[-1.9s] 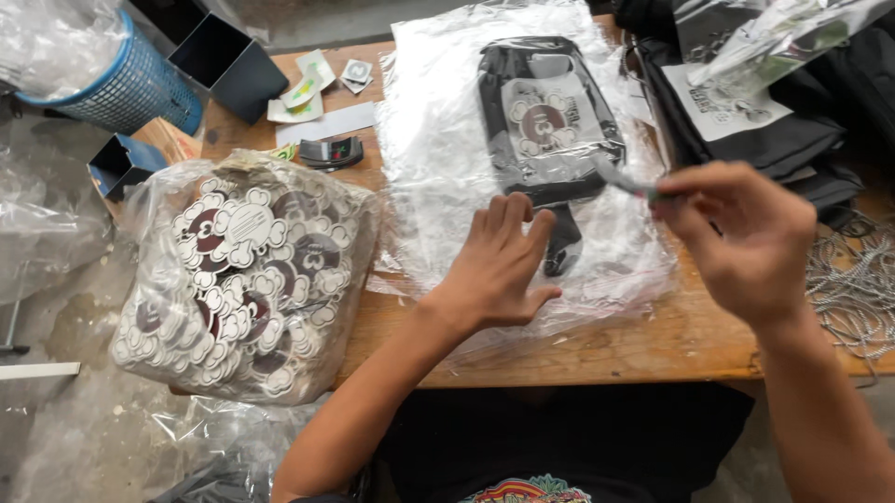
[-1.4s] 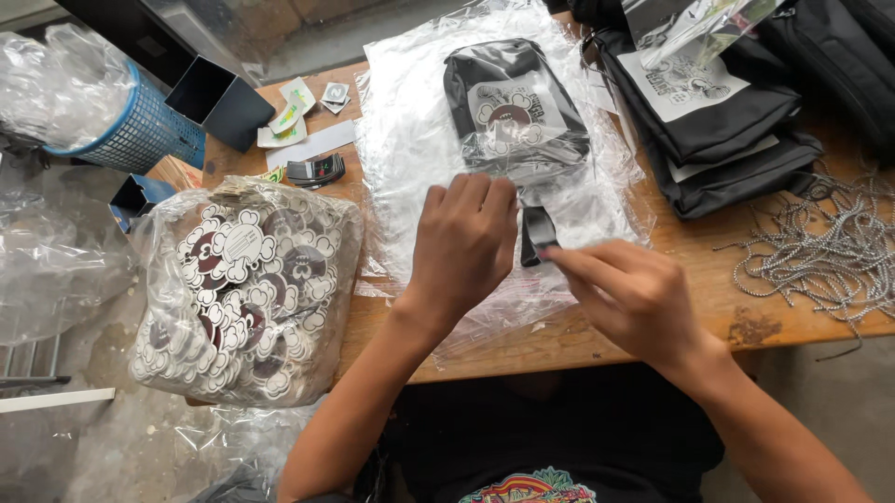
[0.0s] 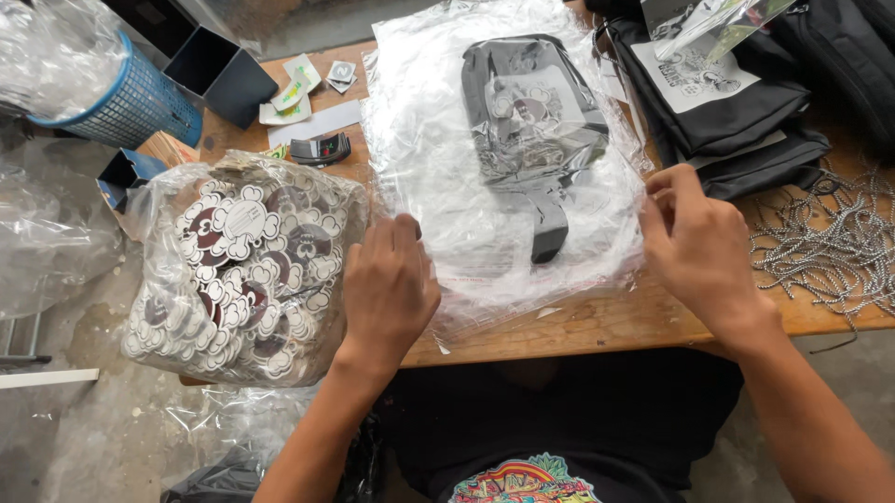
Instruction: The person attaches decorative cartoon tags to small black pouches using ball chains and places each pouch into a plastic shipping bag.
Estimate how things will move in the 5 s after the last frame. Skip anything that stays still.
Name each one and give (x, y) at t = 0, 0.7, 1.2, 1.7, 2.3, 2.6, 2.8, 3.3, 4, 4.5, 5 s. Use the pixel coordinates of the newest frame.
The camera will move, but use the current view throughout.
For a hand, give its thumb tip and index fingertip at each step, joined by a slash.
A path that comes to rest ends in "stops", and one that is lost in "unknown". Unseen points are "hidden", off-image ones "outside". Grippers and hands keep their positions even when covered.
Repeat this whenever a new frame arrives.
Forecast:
black pouch with white print: (533, 112) (542, 164) (542, 164) (542, 164) (539, 168) (538, 168) (537, 166) (530, 168) stops
clear plastic shipping bag: (503, 161) (503, 205) (503, 200) (499, 203) (501, 182) (498, 157) (495, 145) (485, 152) (489, 148) (487, 148) (494, 155)
left hand: (419, 256)/(412, 244) (417, 347)/(448, 276) (425, 327)/(463, 292) (436, 313)/(467, 300) (393, 244)/(415, 241) (384, 217)/(400, 228) (389, 205)/(405, 222) (406, 222)/(407, 243) (550, 223)/(533, 172) (543, 262)/(520, 175) (459, 263)/(444, 193)
right hand: (641, 201)/(652, 191) (630, 311)/(622, 245) (634, 288)/(586, 261) (625, 293)/(585, 270) (644, 191)/(625, 209) (637, 148)/(629, 171) (608, 136)/(619, 169) (593, 149)/(613, 181) (585, 157)/(607, 177) (526, 237)/(526, 175) (531, 264)/(545, 171)

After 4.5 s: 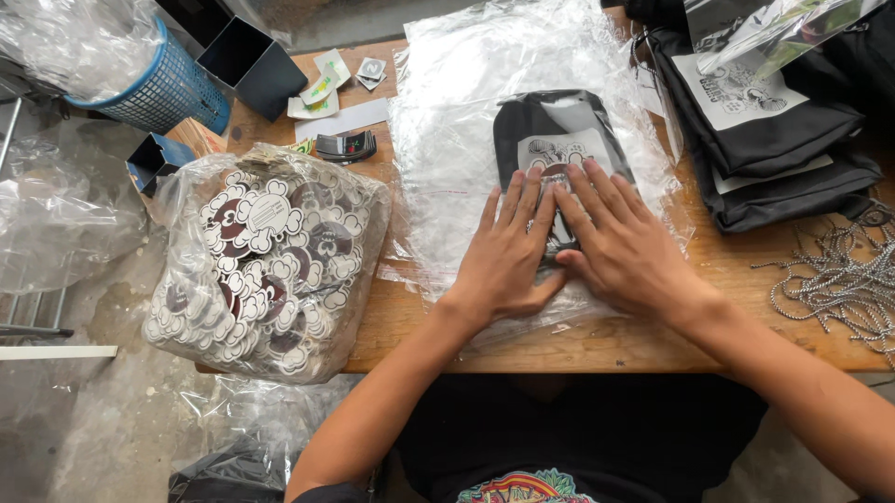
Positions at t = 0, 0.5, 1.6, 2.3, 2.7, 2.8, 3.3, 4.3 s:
black pouch with white print: (561, 170) (561, 170) (566, 178) outside outside outside outside outside
clear plastic shipping bag: (520, 156) (526, 163) (568, 176) (159, 495) outside outside outside (264, 472)
left hand: (570, 276)/(553, 186) (482, 271)/(472, 199) (509, 283)/(480, 206) outside outside outside outside (235, 471)/(197, 457)
right hand: (555, 251)/(559, 187) (557, 278)/(578, 183) (589, 195)/(592, 211) outside outside outside outside outside

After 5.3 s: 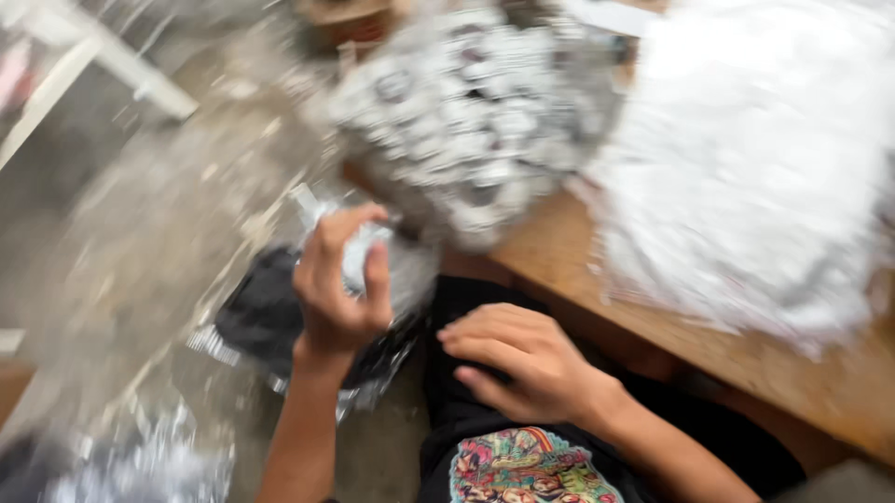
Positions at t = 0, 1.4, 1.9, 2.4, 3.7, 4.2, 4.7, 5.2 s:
black pouch with colorful anime print: hidden outside outside hidden (778, 172) stops
left hand: (373, 244)/(374, 218) outside outside outside outside outside outside outside

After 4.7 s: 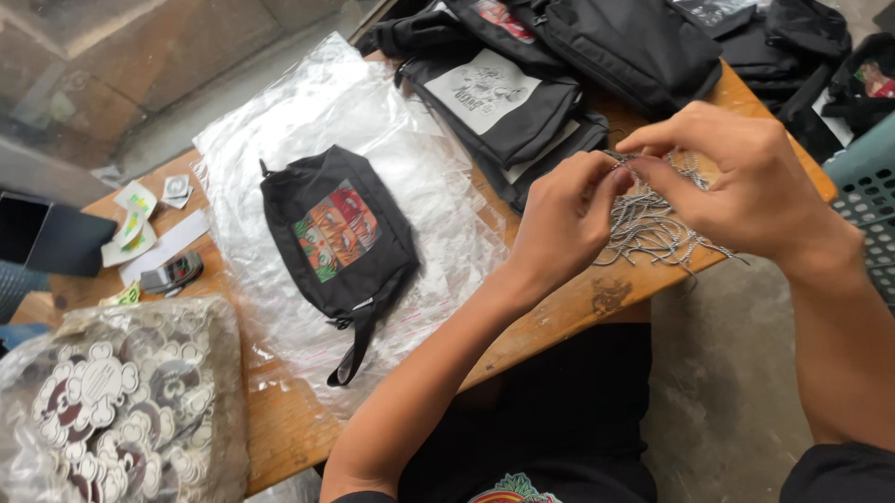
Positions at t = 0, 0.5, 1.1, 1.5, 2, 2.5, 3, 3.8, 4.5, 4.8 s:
silver ball chain: (622, 158) (459, 255) (36, 398) hidden hidden hidden (346, 219) stops
maroon and white cartoon tag: (98, 380) (98, 380) (98, 380) (105, 378) (196, 265) (336, 215) (349, 219) stops
left hand: (623, 176)/(622, 191) (404, 348)/(425, 356) (33, 485)/(48, 486) outside (132, 290)/(203, 270) (334, 233)/(336, 255) (335, 243)/(340, 232) stops
right hand: (633, 158)/(626, 147) (534, 194)/(515, 176) (55, 425)/(45, 405) (94, 424)/(81, 367) (221, 279)/(209, 288) (353, 193)/(358, 200) (354, 219)/(360, 229) (355, 217)/(363, 229) stops

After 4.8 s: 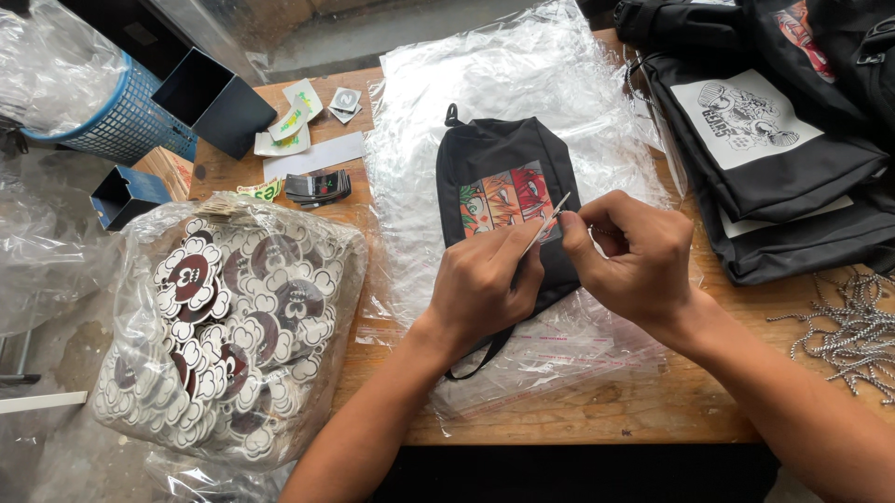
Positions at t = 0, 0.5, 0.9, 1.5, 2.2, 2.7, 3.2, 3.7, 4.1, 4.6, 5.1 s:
silver ball chain: (558, 215) (556, 215) (576, 212) (606, 206) (528, 312) (522, 310) (514, 306) (546, 255) (535, 245) (529, 256) (528, 253)
maroon and white cartoon tag: (550, 219) (548, 225) (546, 228) (561, 243) (595, 284) (580, 293) (551, 332) (557, 314) (552, 316) (553, 327) (552, 330)
left hand: (536, 243)/(543, 229) (536, 243)/(543, 231) (510, 233)/(540, 207) (546, 265)/(562, 232) (509, 321)/(515, 326) (510, 330)/(517, 333) (487, 295)/(497, 298) (533, 249)/(532, 254) (521, 256)/(526, 254) (518, 256)/(529, 252) (520, 256)/(509, 245)
right hand: (570, 212)/(578, 232) (564, 215)/(565, 217) (567, 233)/(542, 226) (638, 166)/(628, 175) (538, 334)/(547, 308) (539, 329)/(537, 304) (564, 299)/(560, 314) (558, 257)/(551, 257) (546, 236)/(537, 240) (532, 239)/(517, 233) (537, 240)/(529, 230)

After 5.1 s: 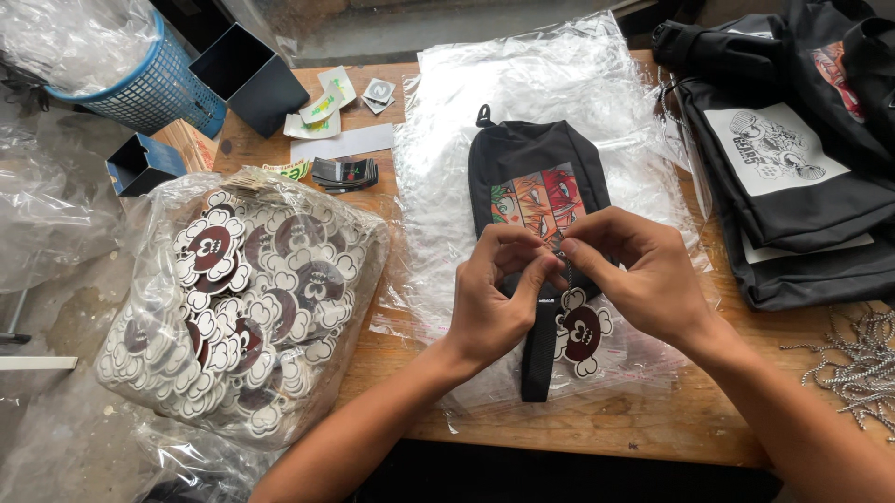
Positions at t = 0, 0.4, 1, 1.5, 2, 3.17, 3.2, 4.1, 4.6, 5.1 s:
silver ball chain: (559, 256) (557, 258) (553, 261) (548, 274) (557, 269) (562, 266) (560, 266) (549, 260) (551, 267) (554, 269)
left hand: (552, 257)/(544, 246) (552, 255)/(534, 242) (550, 268)/(527, 248) (544, 261)/(536, 245) (555, 266)/(560, 269) (558, 267)/(561, 268) (557, 268)/(560, 268) (548, 270)/(543, 277) stops
right hand: (568, 244)/(561, 234) (559, 257)/(550, 247) (569, 257)/(560, 257) (575, 268)/(558, 282) (570, 278)/(558, 266) (570, 259)/(566, 275) (568, 259)/(564, 274) (560, 268)/(563, 273) (559, 273)/(561, 264) (555, 271)/(565, 272)

